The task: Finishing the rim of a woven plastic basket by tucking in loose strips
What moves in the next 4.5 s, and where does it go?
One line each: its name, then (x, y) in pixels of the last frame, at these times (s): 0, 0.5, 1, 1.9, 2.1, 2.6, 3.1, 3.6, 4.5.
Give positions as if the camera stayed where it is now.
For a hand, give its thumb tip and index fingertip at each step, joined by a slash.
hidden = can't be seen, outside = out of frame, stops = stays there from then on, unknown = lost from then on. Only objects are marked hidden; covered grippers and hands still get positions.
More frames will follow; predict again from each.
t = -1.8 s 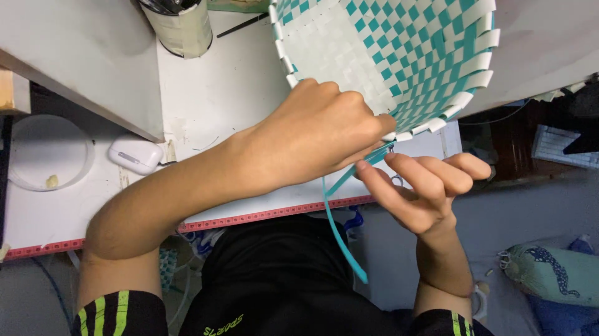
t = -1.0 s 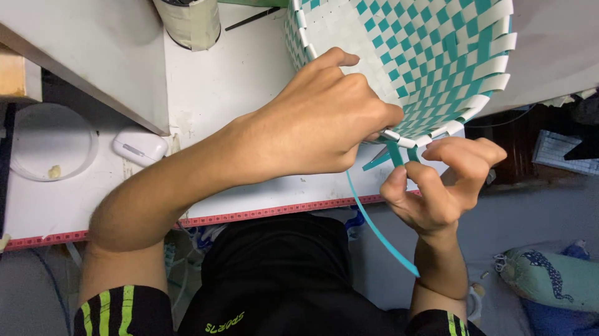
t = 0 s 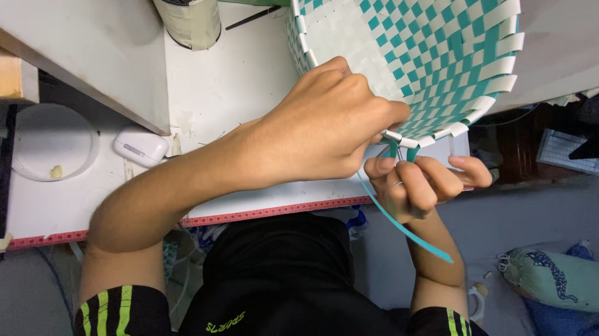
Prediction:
teal and white woven basket: (407, 65) (407, 66) (407, 64) (402, 57) (405, 55) (406, 57) (406, 54) (404, 55) (405, 50)
long teal plastic strip: (388, 217) (390, 218) (378, 222) (354, 218) (364, 214) (363, 224) (363, 222) (369, 219) (363, 223)
left hand: (362, 123)/(370, 132) (366, 128)/(377, 136) (351, 124)/(380, 136) (349, 108)/(375, 137) (356, 106)/(391, 131) (363, 117)/(382, 140) (363, 115)/(384, 137) (361, 114)/(384, 136) (367, 116)/(388, 128)
right hand: (398, 166)/(399, 175) (401, 160)/(402, 165) (404, 157)/(406, 156) (389, 144)/(406, 141) (400, 164)/(406, 147) (404, 133)/(410, 145) (385, 135)/(412, 146) (412, 158)/(419, 148) (393, 133)/(414, 137)

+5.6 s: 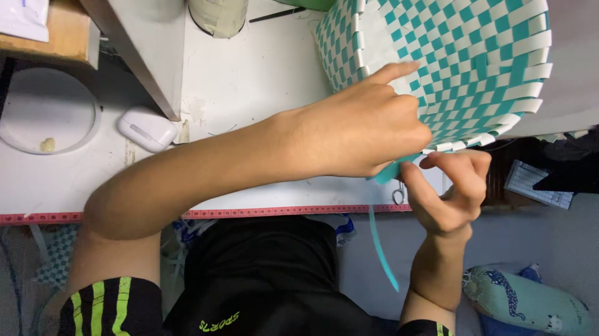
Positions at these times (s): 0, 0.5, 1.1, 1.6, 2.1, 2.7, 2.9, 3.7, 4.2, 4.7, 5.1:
teal and white woven basket: (436, 67) (441, 72) (445, 73) (444, 66) (442, 60) (439, 52) (440, 53) (444, 56) (445, 62) (453, 66) (452, 68)
long teal plastic strip: (374, 233) (327, 217) (342, 235) (389, 218) (409, 214) (430, 200) (432, 201) (428, 204) (423, 195) (429, 200) (440, 195)
left hand: (384, 128)/(379, 148) (379, 133)/(374, 145) (377, 133)/(377, 144) (352, 130)/(370, 146) (375, 115)/(389, 137) (386, 119)/(397, 129) (382, 119)/(396, 131) (382, 129)/(397, 136) (389, 107)/(384, 132) (420, 128)/(388, 129) (425, 86)/(418, 116)
right hand: (411, 155)/(403, 165) (419, 156)/(428, 166) (415, 156)/(422, 162) (409, 143)/(415, 147) (422, 132)/(433, 139) (420, 133)/(429, 135) (412, 141)/(426, 137) (406, 130)/(407, 134) (407, 149)/(412, 144) (411, 157)/(415, 155) (423, 158)/(429, 157)

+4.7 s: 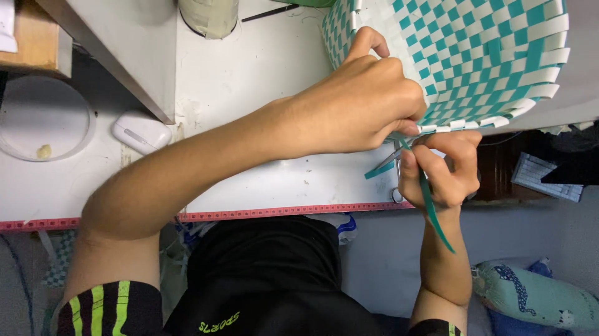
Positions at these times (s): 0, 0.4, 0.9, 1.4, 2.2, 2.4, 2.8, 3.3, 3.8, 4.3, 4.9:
teal and white woven basket: (449, 58) (447, 61) (470, 67) (473, 68) (481, 67) (473, 65) (439, 68) (417, 64) (427, 68) stops
long teal plastic strip: (428, 198) (439, 192) (450, 201) (512, 178) (475, 161) (487, 152) (490, 200) (427, 154) (414, 124) (417, 112) (428, 104)
left hand: (417, 124)/(384, 126) (420, 80)/(413, 111) (427, 78)/(414, 110) (430, 85)/(434, 108) (437, 71)/(424, 98) (403, 77)/(427, 99) (409, 72)/(445, 97) (484, 247)/(454, 218) (390, 133)/(385, 135) (385, 95)/(358, 138) (381, 88)/(382, 109)
right hand: (408, 153)/(413, 151) (420, 155)/(427, 154) (433, 145)/(426, 143) (475, 124)/(464, 138) (486, 140)/(477, 147) (530, 169)/(512, 143) (525, 173)/(597, 166) (449, 132)/(473, 108) (433, 133)/(442, 119) (435, 134)/(449, 118) (444, 132)/(457, 123)

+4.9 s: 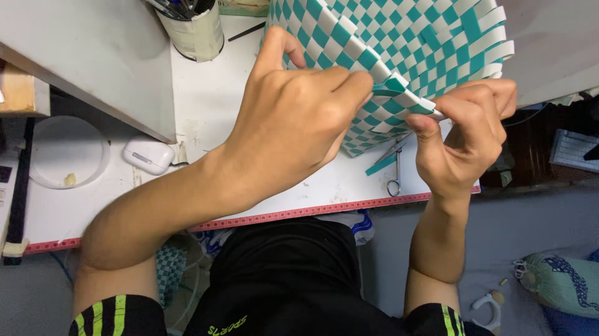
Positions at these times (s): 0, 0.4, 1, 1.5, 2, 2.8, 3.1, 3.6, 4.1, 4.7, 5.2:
teal and white woven basket: (388, 58) (386, 56) (387, 56) (389, 55) (391, 57) (382, 57) (376, 60) (385, 63) (396, 63) (390, 61) (390, 65)
long teal plastic strip: (384, 93) (396, 87) (395, 87) hidden hidden (420, 137) (455, 136) (447, 176) (545, 129) (526, 139) (472, 146)
left hand: (337, 85)/(340, 104) (347, 72)/(357, 102) (371, 81)/(365, 104) (367, 91)/(374, 114) (372, 87)/(367, 126) (382, 133)/(352, 123) (381, 144)/(352, 120) (342, 64)/(369, 88) (396, 102)/(405, 88) (394, 97)/(430, 122) (375, 84)/(390, 106)
right hand: (413, 119)/(432, 108) (413, 124)/(427, 115) (413, 124)/(426, 122) (424, 130)/(454, 129) (418, 122)/(426, 122) (444, 139)/(439, 144) (499, 151)/(499, 155) (491, 167)/(511, 147) (398, 168)/(421, 122) (421, 141)/(433, 141) (424, 134)/(425, 134)

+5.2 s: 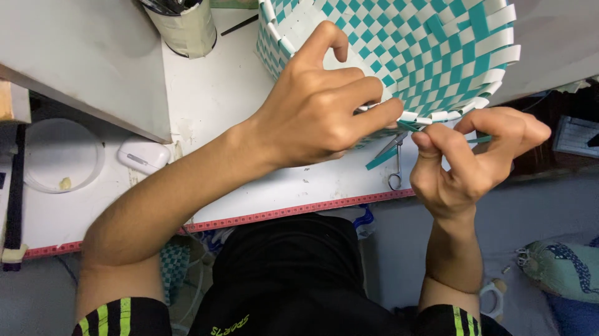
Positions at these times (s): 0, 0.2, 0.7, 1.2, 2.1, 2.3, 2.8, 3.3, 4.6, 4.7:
long teal plastic strip: (477, 140) (474, 139) (449, 142) (351, 180) (365, 168) (364, 170) (366, 168) (366, 175) (365, 172) (365, 179)
left hand: (373, 78)/(390, 101) (361, 94)/(368, 106) (344, 111)/(359, 120) (350, 107)/(368, 112) (361, 121)/(368, 119) (349, 123)/(361, 127) (353, 124)/(365, 121) (358, 131)/(360, 131) (344, 137)/(352, 141) (344, 137)/(351, 144)
right hand: (427, 129)/(427, 129) (420, 126)/(429, 125) (466, 137)/(482, 129) (356, 167)/(364, 166) (382, 140)/(378, 146) (377, 139)/(378, 147) (390, 146)/(384, 151) (381, 157)/(383, 151) (374, 147)/(377, 145) (378, 149)/(378, 159)

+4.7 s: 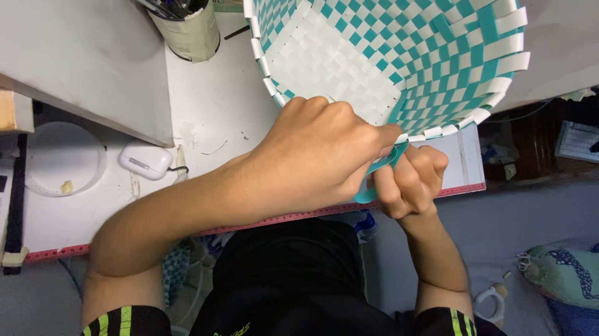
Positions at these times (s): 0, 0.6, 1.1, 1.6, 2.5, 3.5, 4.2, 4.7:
long teal plastic strip: (369, 185) (372, 183) (388, 155) (394, 149) (401, 146) hidden hidden (390, 156)
left hand: (349, 143)/(355, 150) (351, 150)/(358, 148) (401, 158)/(366, 142) (395, 149)/(376, 126) (404, 141)/(363, 148) (414, 126)/(412, 106) (406, 162)/(395, 160) (409, 134)/(406, 141)
right hand: (382, 155)/(382, 165) (382, 159)/(384, 159) (404, 144)/(404, 145) (386, 150)/(403, 149) (447, 134)/(423, 120) (453, 135)/(427, 118) stops

